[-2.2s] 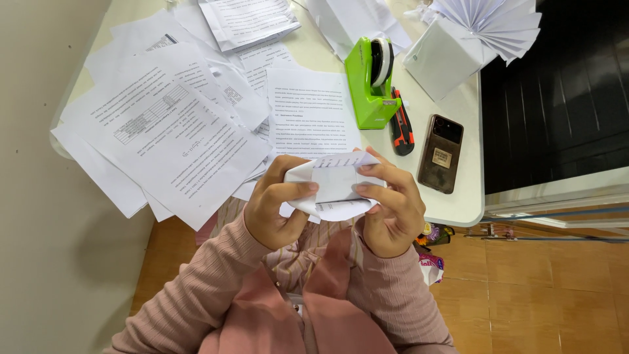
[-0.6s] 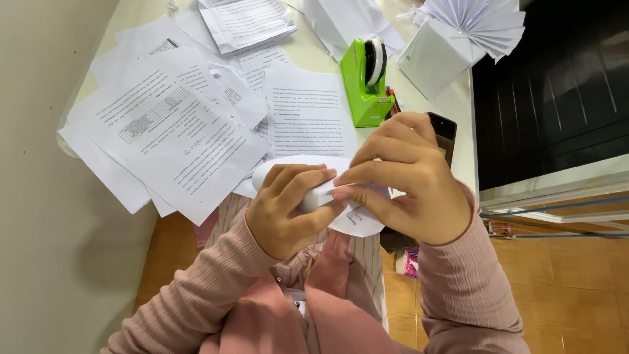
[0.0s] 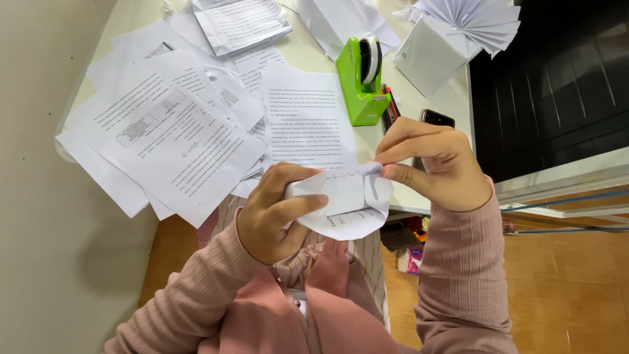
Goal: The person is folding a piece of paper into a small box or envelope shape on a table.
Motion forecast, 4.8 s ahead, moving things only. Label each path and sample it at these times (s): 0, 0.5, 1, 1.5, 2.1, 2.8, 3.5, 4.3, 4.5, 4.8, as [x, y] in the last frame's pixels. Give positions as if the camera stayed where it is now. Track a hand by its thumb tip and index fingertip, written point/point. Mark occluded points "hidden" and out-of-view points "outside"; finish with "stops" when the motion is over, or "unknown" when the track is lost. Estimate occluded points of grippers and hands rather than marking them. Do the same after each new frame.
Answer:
small box wrapped in white paper: [337, 197] [340, 198] [338, 204] [332, 203] [331, 210] [325, 207] [330, 212] [329, 211] [333, 208] [341, 202]
left hand: [303, 201]/[320, 201] [313, 204]/[325, 204] [313, 209]/[328, 216] [298, 201]/[311, 206] [303, 205]/[322, 217] [294, 202]/[306, 211] [297, 216]/[319, 220] [299, 208]/[308, 212] [310, 213]/[314, 206] [302, 261]/[306, 199]
right hand: [379, 172]/[375, 167] [387, 173]/[376, 160] [368, 199]/[369, 183] [389, 192]/[368, 178] [364, 202]/[368, 195] [380, 239]/[365, 190] [373, 206]/[372, 189] [362, 225]/[364, 206] [365, 213]/[366, 203] [381, 212]/[379, 200]

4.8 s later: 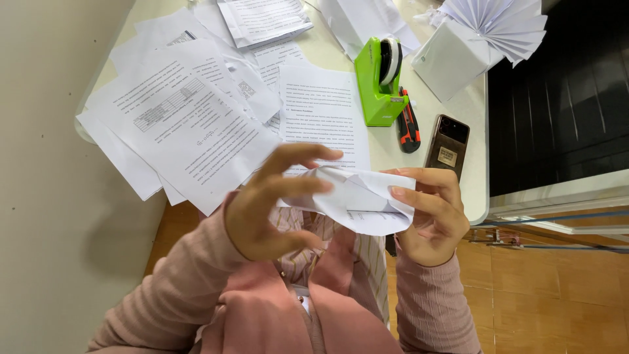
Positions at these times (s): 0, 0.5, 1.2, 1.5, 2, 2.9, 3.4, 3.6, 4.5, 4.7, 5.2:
small box wrapped in white paper: [357, 195] [348, 197] [357, 170] [349, 163] [337, 165] stops
left hand: [318, 248]/[326, 186] [320, 178]/[317, 186] [324, 170]/[319, 173] [327, 173]/[322, 172] [318, 161]/[311, 169] [323, 155]/[321, 143] [329, 176]/[314, 157] [328, 177]/[316, 164] [331, 177]/[329, 151] [331, 177]/[327, 152] [335, 180]/[333, 151]
right hand: [397, 207]/[395, 195] [391, 208]/[387, 195] [392, 175]/[392, 178] [374, 169]/[374, 164] [366, 164]/[360, 164] [370, 157]/[363, 162] [376, 152]/[368, 160] [376, 151]/[368, 159] [367, 155]/[356, 145] [354, 175]/[355, 146] [352, 180]/[354, 149]

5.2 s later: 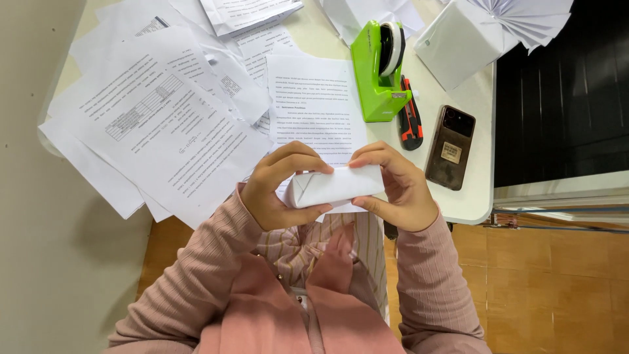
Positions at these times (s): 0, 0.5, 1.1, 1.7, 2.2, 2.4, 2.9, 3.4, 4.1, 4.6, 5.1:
small box wrapped in white paper: [336, 186] [336, 181] [334, 167] [336, 172] [336, 179] [335, 180] [337, 185] [337, 183] [330, 188] stops
piece of clear tape: hidden hidden hidden hidden hidden hidden [404, 113] [375, 121] [322, 174] hidden hidden
left hand: [332, 203]/[330, 171] [332, 197]/[330, 173] [322, 185]/[329, 175] [320, 188]/[325, 188] [324, 190]/[327, 193] [323, 190]/[326, 193] [323, 195]/[327, 197] [322, 195]/[326, 197] [322, 199]/[323, 209] [321, 198]/[323, 208] [316, 198]/[318, 210]
right hand: [351, 198]/[353, 164] [352, 201]/[352, 169] [351, 192]/[351, 167] [364, 185]/[349, 159] [398, 80]/[394, 92] [398, 83]/[398, 93] [402, 121]/[401, 132] [384, 128]/[383, 140] [328, 175]/[347, 178] [325, 181]/[355, 179] [331, 184]/[385, 159]

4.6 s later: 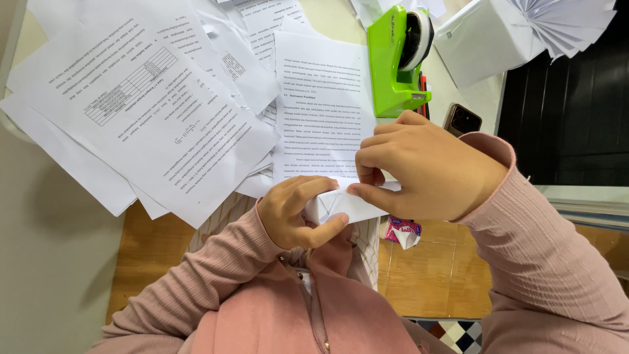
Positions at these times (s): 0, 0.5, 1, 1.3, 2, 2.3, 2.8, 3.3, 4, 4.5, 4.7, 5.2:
small box wrapped in white paper: [352, 203] [353, 202] [357, 202] [360, 210] [352, 178] [373, 153] [361, 186] [378, 171] [372, 173] [375, 179] [373, 173] [371, 172]
left hand: [336, 205]/[343, 222] [332, 205]/[339, 223] [334, 205]/[344, 224] [350, 216]/[339, 198] [359, 261]/[370, 274] [312, 206]/[312, 168] [342, 209]/[329, 152] [346, 195]/[337, 178] [357, 198]/[363, 177] [361, 200]/[370, 186] [355, 193]/[367, 182] [355, 193]/[367, 186]
right hand: [349, 195]/[380, 194] [351, 194]/[409, 172] [380, 195]/[373, 186] [354, 209]/[341, 207] [445, 207]/[408, 167] [394, 204]/[418, 158] [354, 191]/[401, 150] [390, 186]/[424, 166] [393, 194]/[388, 169] [392, 202]/[388, 174] [417, 200]/[403, 167] [392, 159]/[396, 147]

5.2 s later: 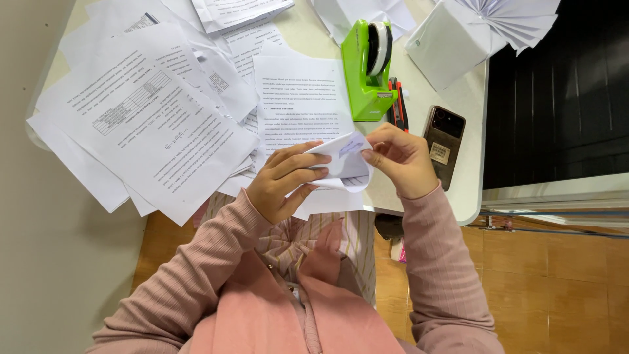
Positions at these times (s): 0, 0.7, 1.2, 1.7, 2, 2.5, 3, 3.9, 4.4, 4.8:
small box wrapped in white paper: [335, 164] [335, 165] [333, 166] [332, 162] [333, 160] [330, 156] stops
left hand: [317, 182]/[328, 174] [319, 183]/[329, 176] [317, 182]/[330, 172] [320, 177]/[319, 180] [317, 168]/[317, 156] [329, 173]/[310, 151] [323, 164]/[313, 163] [326, 148]/[327, 122] [331, 144]/[338, 136] [330, 146]/[334, 139]
right hand: [359, 154]/[361, 141] [350, 156]/[382, 144] [345, 186]/[348, 176] [356, 172]/[353, 174] [354, 161]/[350, 164] [353, 157]/[351, 163] [357, 161]/[364, 166] [343, 149]/[349, 127] [352, 134]/[350, 124] [348, 146]/[351, 135]

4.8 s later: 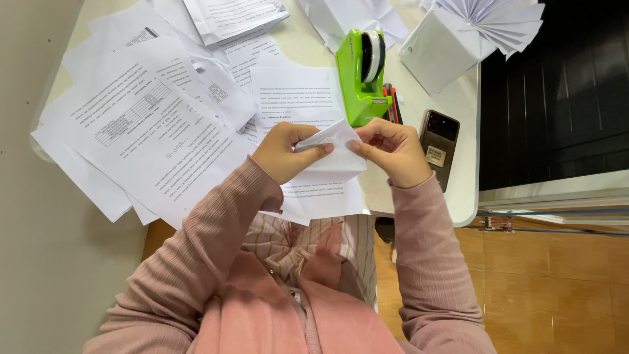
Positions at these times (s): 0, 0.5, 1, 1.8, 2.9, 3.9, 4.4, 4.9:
small box wrapped in white paper: [329, 154] [329, 161] [325, 164] [326, 167] [326, 160] stops
left hand: [328, 149]/[332, 143] [330, 145]/[335, 138] [310, 151]/[313, 148] [315, 154]/[319, 161] [322, 167]/[320, 170] [330, 172]/[294, 126] [329, 170]/[320, 147] [329, 169]/[319, 147]
right hand: [346, 148]/[348, 138] [349, 159]/[351, 140] [350, 153]/[344, 149] [350, 164]/[345, 159] [332, 172]/[329, 173] [414, 93]/[419, 89] [378, 87]/[378, 98] [389, 93]/[391, 110]

